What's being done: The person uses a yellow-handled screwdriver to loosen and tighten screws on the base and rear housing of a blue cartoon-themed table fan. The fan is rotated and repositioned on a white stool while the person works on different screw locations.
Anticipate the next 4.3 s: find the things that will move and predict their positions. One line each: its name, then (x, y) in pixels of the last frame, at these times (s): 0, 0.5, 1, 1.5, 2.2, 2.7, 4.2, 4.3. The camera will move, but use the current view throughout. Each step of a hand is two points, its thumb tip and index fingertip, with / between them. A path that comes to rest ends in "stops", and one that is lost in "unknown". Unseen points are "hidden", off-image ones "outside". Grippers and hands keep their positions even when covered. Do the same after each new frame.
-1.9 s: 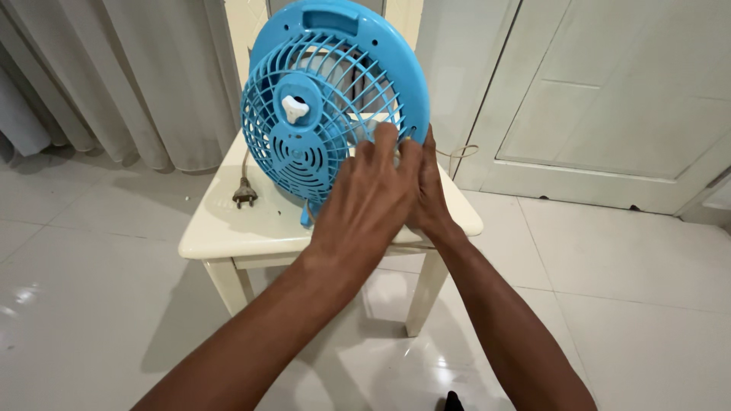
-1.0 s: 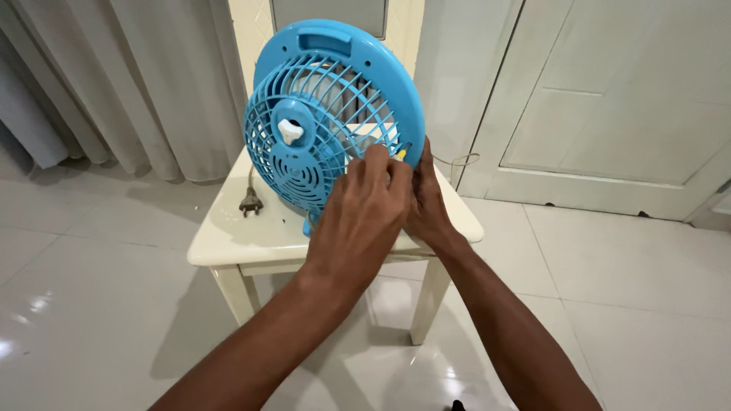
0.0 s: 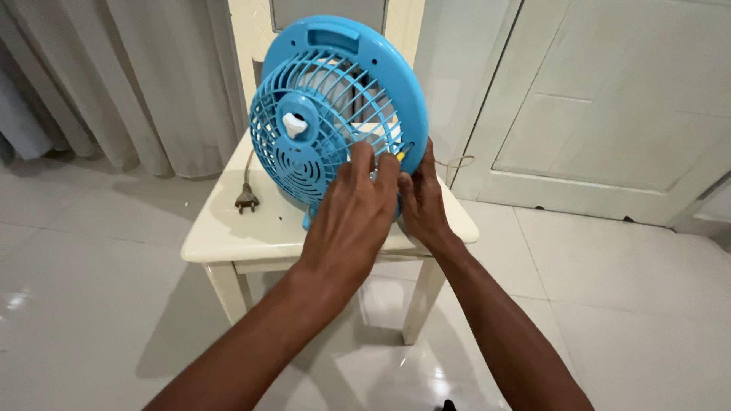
left hand: (385, 189)/(383, 174) (378, 192)/(378, 174) (384, 186)/(366, 183) (373, 195)/(370, 175) (383, 187)/(367, 182) (362, 208)/(375, 168) (385, 183)/(366, 184) (391, 181)/(366, 185)

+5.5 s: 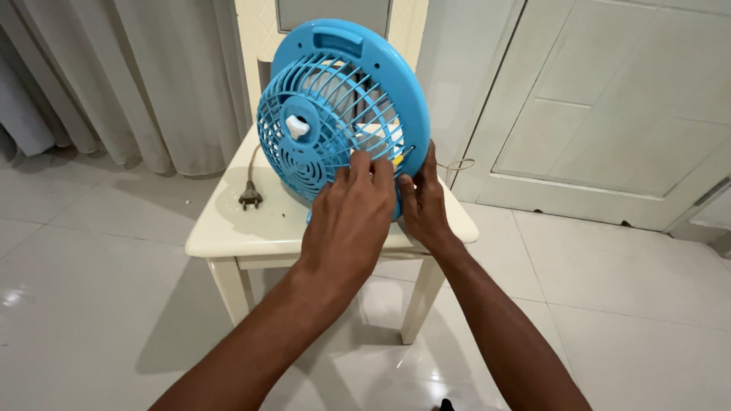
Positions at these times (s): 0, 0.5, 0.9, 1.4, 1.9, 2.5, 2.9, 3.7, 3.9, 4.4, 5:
left hand: (377, 195)/(377, 179) (368, 208)/(382, 168) (381, 202)/(388, 174) (371, 199)/(382, 168) (369, 198)/(381, 164) (370, 195)/(382, 165) (372, 199)/(386, 164) (378, 197)/(388, 170) (376, 194)/(382, 170) (390, 183)/(377, 179) (384, 184)/(372, 177)

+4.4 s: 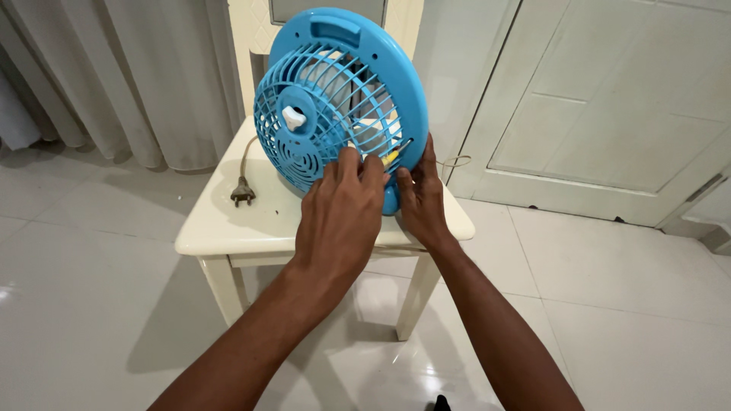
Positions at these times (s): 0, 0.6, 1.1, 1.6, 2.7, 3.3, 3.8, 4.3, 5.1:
blue table fan: (340, 115) (341, 120) (348, 125) (354, 135) (344, 130) (335, 128) (348, 129) (338, 133) (337, 137)
yellow-handled screwdriver: (391, 158) (385, 158) (373, 76) (404, 15) (462, 106) (396, 45) (357, 32) (343, 23) (344, 29)
left hand: (384, 178)/(370, 175) (377, 180)/(365, 172) (374, 108)/(349, 100) (401, 105)/(376, 46) (433, 134)/(433, 93) (405, 116)/(373, 63) (365, 92)/(339, 49) (353, 93)/(329, 47) (354, 103)/(329, 51)
right hand: (400, 168)/(428, 130) (399, 172)/(433, 130) (409, 159)/(442, 129) (444, 166)/(439, 143) (442, 170)/(419, 145) (448, 162)/(428, 176) (408, 186)/(415, 184) (405, 190)/(407, 189) (432, 168)/(423, 174)

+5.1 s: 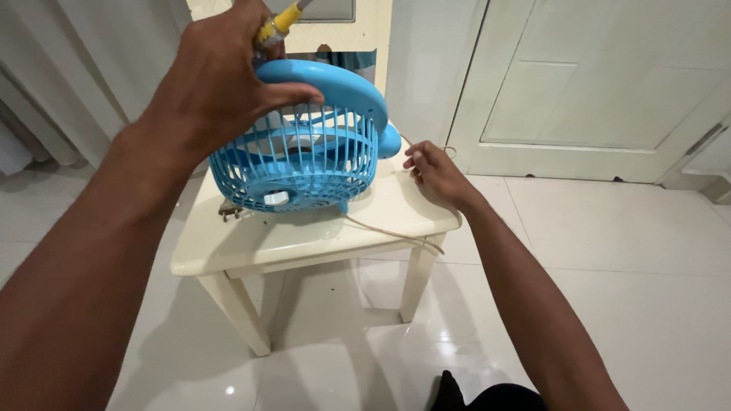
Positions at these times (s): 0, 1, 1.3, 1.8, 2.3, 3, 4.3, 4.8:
blue table fan: (297, 142) (299, 144) (299, 143) (321, 136) (321, 127) (305, 125) (304, 112) (297, 119)
yellow-handled screwdriver: (284, 19) (300, 26) (341, 2) (253, 67) (251, 103) (261, 95) (280, 75) (299, 75)
left hand: (311, 101)/(272, 47) (321, 104)/(285, 40) (341, 88)/(307, 23) (275, 85)/(250, 86) (297, 127)/(242, 78) (300, 126)/(245, 94) (277, 110)/(261, 83) (302, 112)/(287, 96)
right hand: (416, 153)/(407, 159) (377, 125)/(374, 95) (382, 138)/(380, 109) (399, 150)/(394, 130) (398, 144)/(389, 132) (374, 42)/(375, 36) (376, 33)/(366, 59) (368, 37)/(356, 54)

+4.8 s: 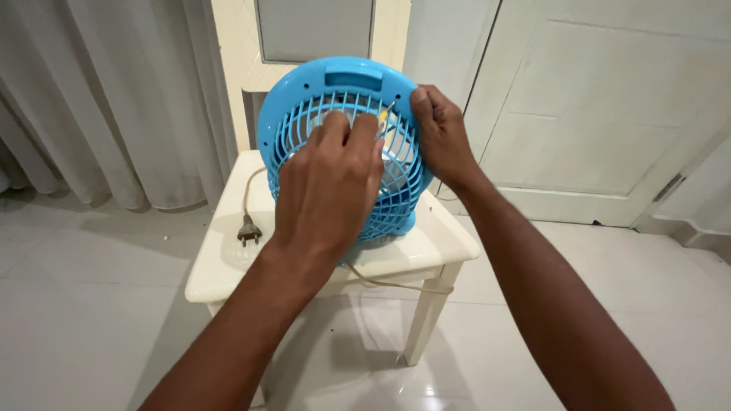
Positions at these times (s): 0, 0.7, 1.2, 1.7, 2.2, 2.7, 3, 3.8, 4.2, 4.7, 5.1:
left hand: (381, 146)/(371, 132) (370, 143)/(381, 119) (374, 144)/(385, 127) (396, 124)/(368, 118) (377, 135)/(367, 127) (362, 148)/(374, 120) (384, 124)/(360, 122) (385, 127)/(356, 127) (354, 153)/(372, 119) (386, 128)/(367, 116) (374, 141)/(371, 122)

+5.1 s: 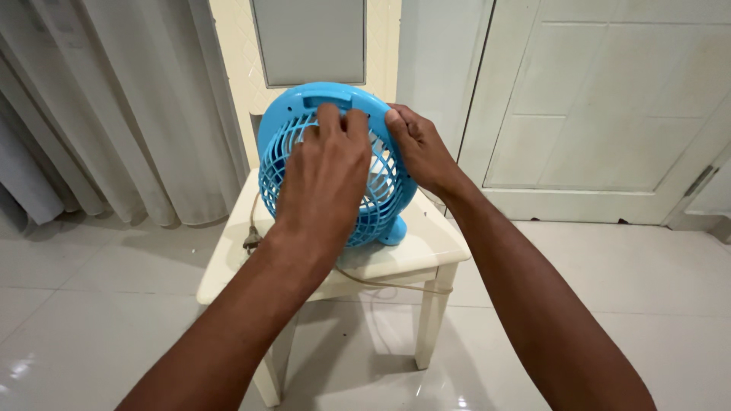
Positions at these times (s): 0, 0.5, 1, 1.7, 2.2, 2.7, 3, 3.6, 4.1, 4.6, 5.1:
left hand: (351, 152)/(347, 136) (343, 158)/(354, 129) (355, 133)/(333, 135) (348, 158)/(348, 141) (350, 164)/(357, 129) (359, 132)/(340, 132) (348, 156)/(350, 128) (367, 136)/(343, 136) (357, 149)/(343, 133) (340, 159)/(342, 126) (356, 133)/(331, 141)

